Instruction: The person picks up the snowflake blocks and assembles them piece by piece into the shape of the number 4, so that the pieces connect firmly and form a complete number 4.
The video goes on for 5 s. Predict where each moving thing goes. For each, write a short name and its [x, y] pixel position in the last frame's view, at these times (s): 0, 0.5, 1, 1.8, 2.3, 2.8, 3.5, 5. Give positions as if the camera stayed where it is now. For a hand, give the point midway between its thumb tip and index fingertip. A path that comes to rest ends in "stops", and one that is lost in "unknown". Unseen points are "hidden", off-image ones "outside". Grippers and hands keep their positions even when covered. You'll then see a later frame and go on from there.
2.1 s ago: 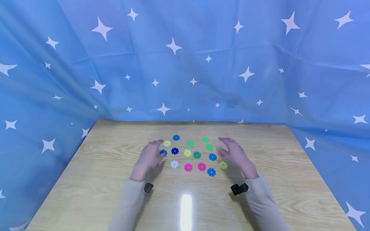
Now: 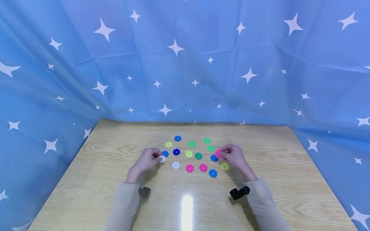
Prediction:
white snowflake block: [162, 158] [174, 154] [185, 152] [188, 150] [188, 150] [187, 148] [180, 143] [180, 144]
pink snowflake block: [219, 154] [207, 152] [198, 151] [195, 150] [194, 151] [193, 148] [186, 144] [186, 145]
left hand: [166, 159] [179, 154] [190, 153] [192, 151] [193, 151] [192, 149] [185, 145] [185, 146]
right hand: [225, 153] [214, 151] [205, 150] [201, 149] [200, 150] [202, 148] [226, 159] [228, 161]

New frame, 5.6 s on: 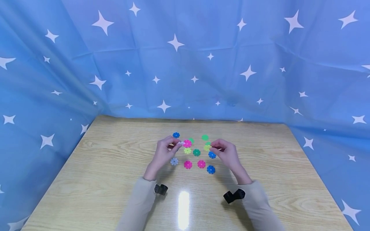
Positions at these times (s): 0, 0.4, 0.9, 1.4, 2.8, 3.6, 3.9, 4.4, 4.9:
yellow snowflake block: [208, 148] [200, 145] [196, 145] [199, 143] [197, 146] [197, 145] [197, 141] [196, 140] [191, 140]
left hand: [186, 145] [188, 146] [190, 146] [188, 144] [188, 147] [189, 146] [189, 141] [186, 141] [195, 143]
right hand: [215, 147] [208, 144] [204, 144] [207, 143] [204, 146] [204, 145] [205, 143] [204, 141] [199, 140]

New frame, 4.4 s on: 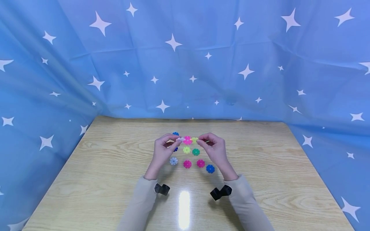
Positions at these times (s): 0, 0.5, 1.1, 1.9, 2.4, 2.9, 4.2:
white snowflake block: [180, 139] [175, 140] [171, 138] [168, 134] [168, 134] [170, 135] [172, 136]
pink snowflake block: [187, 140] [182, 140] [179, 138] [176, 134] [176, 134] [177, 135] [180, 136]
yellow snowflake block: [194, 139] [189, 139] [186, 137] [185, 133] [184, 134] [185, 134] [188, 135]
blue snowflake block: [210, 155] [210, 155] [210, 155] [211, 154] [210, 150] [205, 141] [196, 136]
left hand: [185, 140] [193, 143] [190, 139] [188, 136] [188, 136] [189, 137] [192, 137]
right hand: [202, 140] [197, 139] [207, 139] [217, 154] [217, 149] [212, 139] [202, 134]

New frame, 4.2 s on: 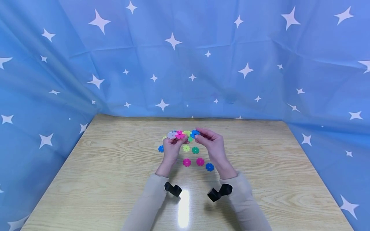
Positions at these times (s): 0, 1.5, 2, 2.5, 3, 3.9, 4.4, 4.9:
yellow snowflake block: [187, 133] [180, 129] [180, 129] [181, 130] stops
blue snowflake block: [195, 134] [187, 129] [187, 129] [188, 130] stops
blue snowflake block: [209, 167] [209, 167] [209, 166] [209, 166] [207, 155] [200, 131] [198, 134] [197, 133]
left hand: [192, 135] [185, 132] stops
right hand: [201, 132] [209, 155] [214, 168] [215, 167] [213, 154] [208, 131] [206, 134] [204, 133]

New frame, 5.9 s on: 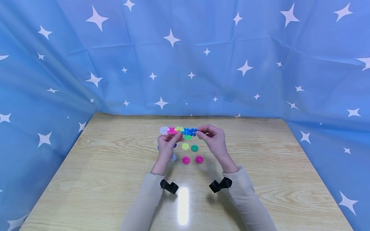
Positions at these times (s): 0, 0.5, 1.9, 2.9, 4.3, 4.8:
white snowflake block: [164, 130] [163, 130] [154, 132] [154, 133] [156, 134] [156, 136]
pink snowflake block: [172, 131] [170, 131] [162, 132] [162, 133] stops
yellow snowflake block: [179, 130] [178, 130] [169, 131] stops
blue snowflake block: [187, 132] [185, 132] [177, 132] stops
blue snowflake block: [194, 132] [191, 132] [184, 131] stops
light green snowflake block: hidden hidden [206, 141] [203, 139] [193, 135] [193, 130]
left hand: [185, 133] [192, 137] [187, 136] [187, 136] [188, 137] [190, 135]
right hand: [201, 131] [200, 131] [212, 141] [210, 136] [198, 133] [198, 129]

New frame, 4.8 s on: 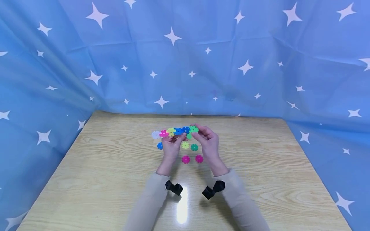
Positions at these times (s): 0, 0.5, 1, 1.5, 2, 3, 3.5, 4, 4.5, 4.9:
white snowflake block: [156, 135] [155, 135] [155, 133] [151, 131] [144, 131] [144, 131] [145, 131] [146, 131] stops
pink snowflake block: [164, 133] [163, 134] [163, 132] [159, 131] [152, 130] [151, 130] [153, 130] [154, 130] stops
yellow snowflake block: [171, 132] [171, 133] [170, 131] [166, 130] [159, 129] [159, 130] [160, 129] stops
blue snowflake block: [179, 132] [178, 132] [177, 131] [173, 131] [167, 129] [166, 129] [167, 129] stops
blue snowflake block: [186, 130] [185, 131] [185, 130] [181, 130] [174, 128] [173, 128] [174, 128] [176, 128] stops
light green snowflake block: [194, 130] [192, 131] [192, 131] [188, 132] [181, 129] [181, 129] [182, 129] [183, 129] stops
light green snowflake block: hidden hidden hidden hidden hidden [203, 132] [200, 130] [194, 130] stops
left hand: [190, 134] [190, 135] [189, 135] [186, 133] [179, 130] [178, 131] [179, 130] [182, 130] stops
right hand: [198, 129] [196, 131] [200, 128] [197, 129] [203, 130] [208, 133] [206, 129] [201, 129] stops

